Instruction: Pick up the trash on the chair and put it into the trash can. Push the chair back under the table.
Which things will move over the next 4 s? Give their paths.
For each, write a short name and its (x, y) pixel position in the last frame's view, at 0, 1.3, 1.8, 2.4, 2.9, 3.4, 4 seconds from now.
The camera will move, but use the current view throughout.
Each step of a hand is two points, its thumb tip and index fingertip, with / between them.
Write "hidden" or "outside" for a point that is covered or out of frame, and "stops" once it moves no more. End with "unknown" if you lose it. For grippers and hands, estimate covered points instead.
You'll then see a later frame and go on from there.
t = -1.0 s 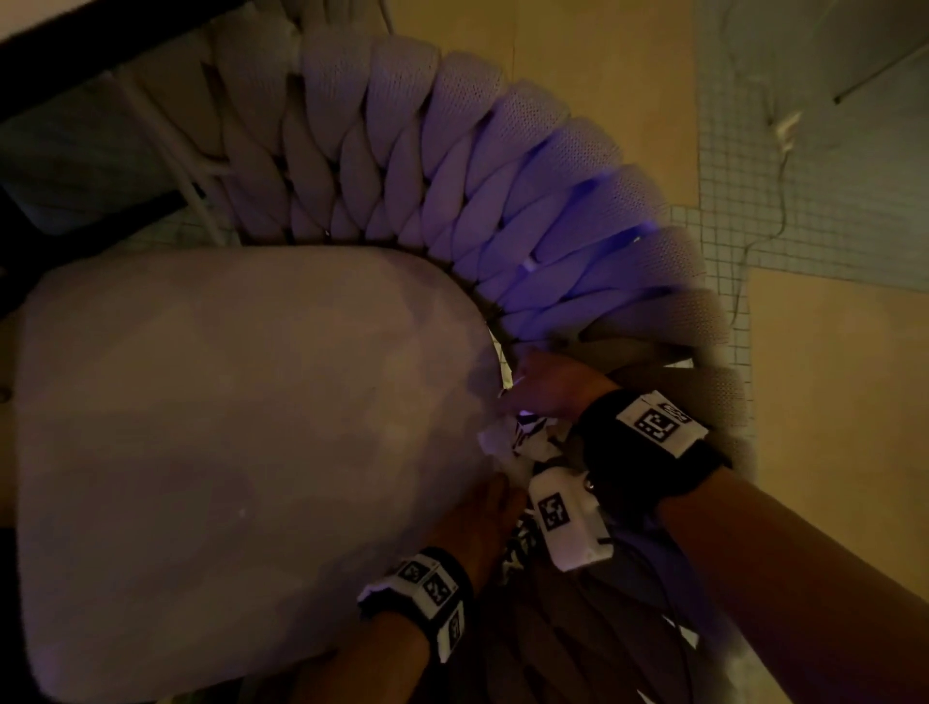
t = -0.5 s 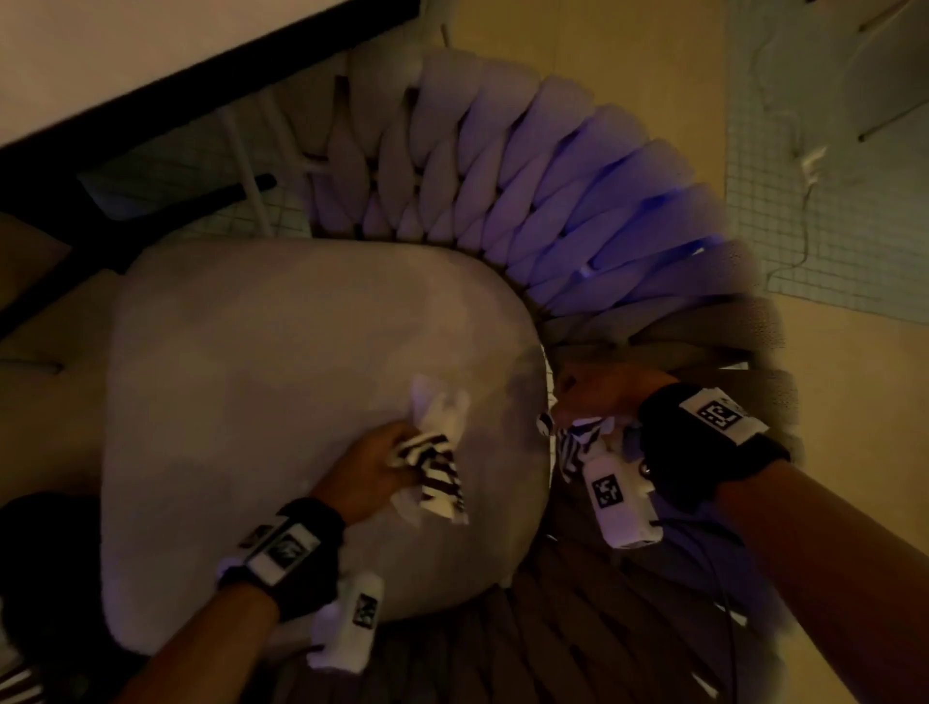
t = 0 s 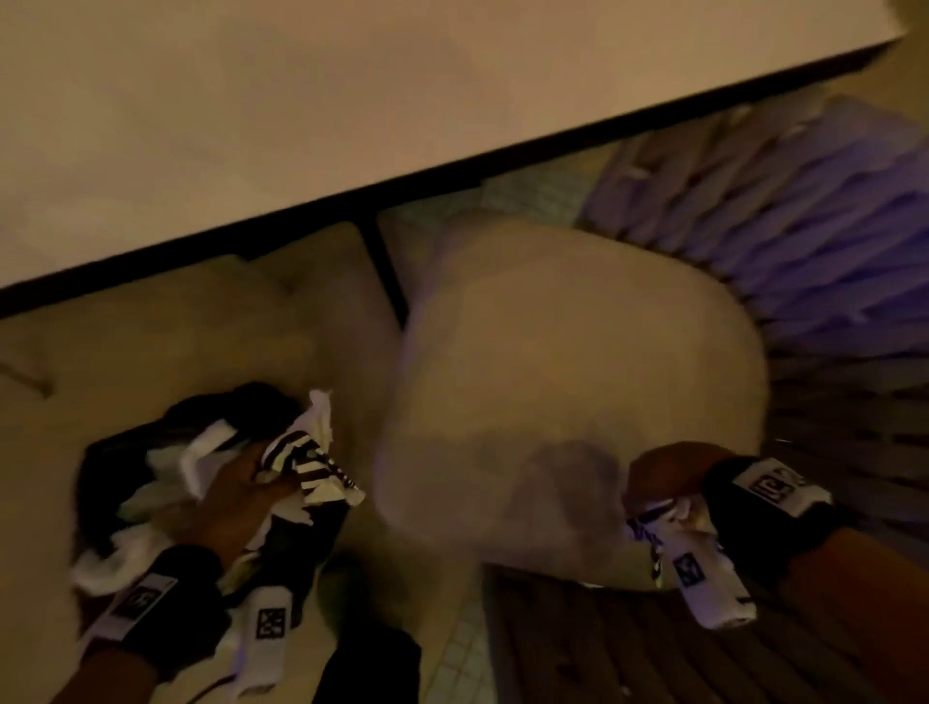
woven grey chair with seat cushion: (653, 406) (653, 406) (653, 406) (610, 395) (597, 399) (512, 488) (470, 493)
left hand: (299, 474)/(305, 441) (104, 636)/(116, 616) outside outside outside outside outside
right hand: (632, 509)/(634, 501) (182, 539)/(198, 512) outside outside outside outside outside

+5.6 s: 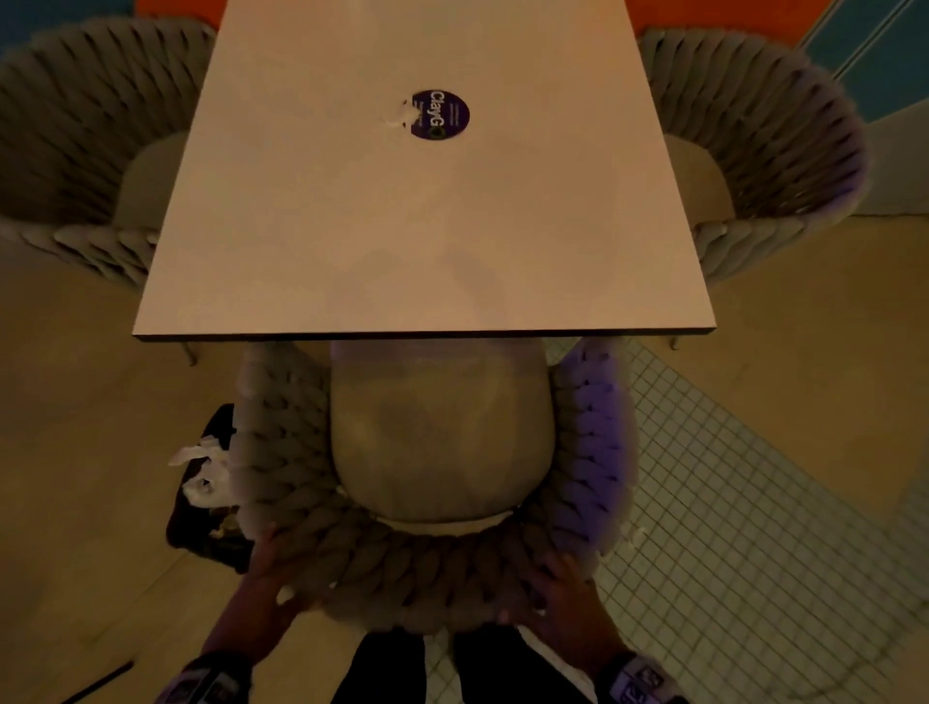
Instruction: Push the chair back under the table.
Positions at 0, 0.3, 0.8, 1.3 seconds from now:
left hand: (320, 602)/(324, 546) (328, 583)/(323, 533) (321, 587)/(318, 538) (320, 584)/(316, 539)

